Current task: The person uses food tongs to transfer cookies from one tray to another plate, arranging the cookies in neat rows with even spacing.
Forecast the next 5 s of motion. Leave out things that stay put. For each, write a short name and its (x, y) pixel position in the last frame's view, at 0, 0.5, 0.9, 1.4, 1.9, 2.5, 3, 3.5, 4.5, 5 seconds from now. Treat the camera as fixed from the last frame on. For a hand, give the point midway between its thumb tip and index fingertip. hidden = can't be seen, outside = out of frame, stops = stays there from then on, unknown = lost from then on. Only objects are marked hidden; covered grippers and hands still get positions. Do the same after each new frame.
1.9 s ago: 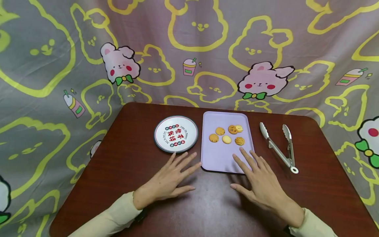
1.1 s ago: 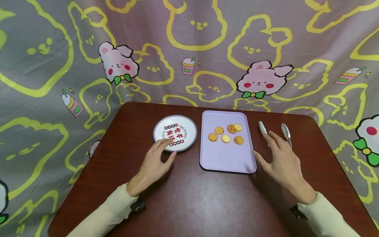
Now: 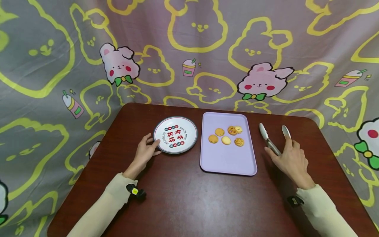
metal food tongs: (281, 147) (281, 147) (281, 147) (281, 147) (281, 147) (279, 144) (272, 140) (269, 142) (265, 149) (264, 149)
right hand: (277, 143) (281, 143) (281, 146) (281, 148) (282, 149) (279, 144) (274, 140) (269, 143) (264, 150) (264, 151)

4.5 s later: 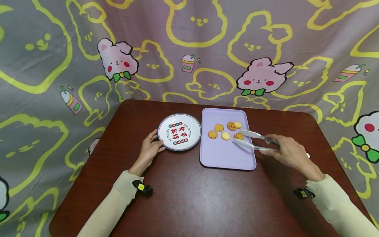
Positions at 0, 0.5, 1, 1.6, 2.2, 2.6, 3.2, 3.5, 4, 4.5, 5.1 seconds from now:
metal food tongs: (264, 144) (264, 144) (264, 144) (262, 143) (251, 137) (242, 134) (228, 133) (223, 133) (212, 132) (201, 131) (193, 126)
swirled golden cookie: (238, 137) (239, 137) (238, 137) (237, 136) (227, 131) (218, 130) (204, 130) (199, 129) (191, 129) (180, 130) (173, 124)
right hand: (263, 145) (264, 146) (264, 147) (262, 145) (253, 140) (243, 137) (228, 135) (222, 135) (213, 134) (201, 132) (193, 127)

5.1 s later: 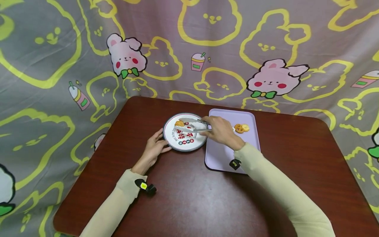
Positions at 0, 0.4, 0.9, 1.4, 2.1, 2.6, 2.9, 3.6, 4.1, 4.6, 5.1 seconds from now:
metal food tongs: (200, 126) (198, 127) (196, 127) (198, 127) (203, 124) (219, 126) (226, 130) (237, 136) (240, 140) (243, 143) (246, 145)
right hand: (200, 127) (197, 128) (195, 128) (196, 128) (203, 125) (218, 129) (225, 131) (236, 137) (239, 140) (242, 145) (246, 147)

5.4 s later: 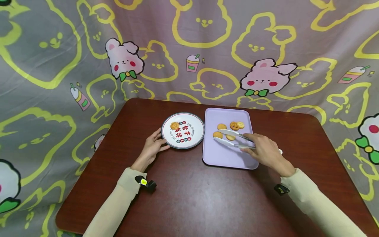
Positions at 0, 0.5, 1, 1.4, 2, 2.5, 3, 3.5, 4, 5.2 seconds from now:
metal food tongs: (242, 142) (242, 142) (240, 140) (234, 135) (221, 131) (213, 130) (207, 130) (205, 128) (205, 128) (229, 133)
golden chocolate chip cookie: (217, 135) (217, 135) (216, 133) (211, 129) (198, 127) (191, 127) (187, 127) stops
right hand: (242, 143) (243, 143) (241, 141) (235, 138) (220, 132) (212, 131) (206, 131) (205, 129) (205, 129) (228, 134)

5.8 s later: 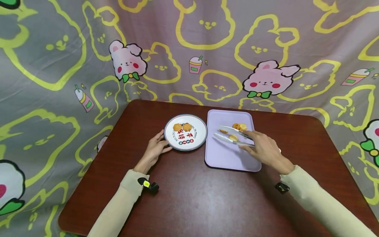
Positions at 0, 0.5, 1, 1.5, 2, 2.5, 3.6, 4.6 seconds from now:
metal food tongs: (240, 138) (247, 141) (253, 143) (258, 146) (259, 146) (258, 144) (246, 136) (224, 132)
pale round cookie: (233, 138) (233, 138) (233, 138) (233, 138) (234, 138) (233, 137) (220, 131) (201, 128)
right hand: (241, 140) (249, 143) (254, 145) (259, 147) (259, 148) (259, 146) (245, 139) (223, 133)

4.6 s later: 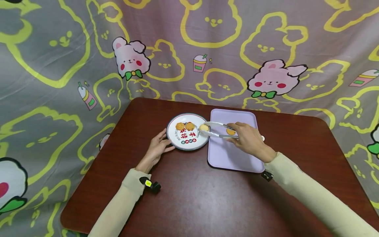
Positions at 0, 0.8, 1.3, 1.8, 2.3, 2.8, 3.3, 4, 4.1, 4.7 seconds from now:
metal food tongs: (228, 132) (222, 128) (222, 129) (232, 128) (246, 132) (258, 133) (267, 134) (270, 129) (270, 128) (269, 124)
right hand: (226, 133) (220, 130) (220, 130) (231, 130) (245, 133) (258, 135) (266, 136) (269, 130) (269, 130) (268, 126)

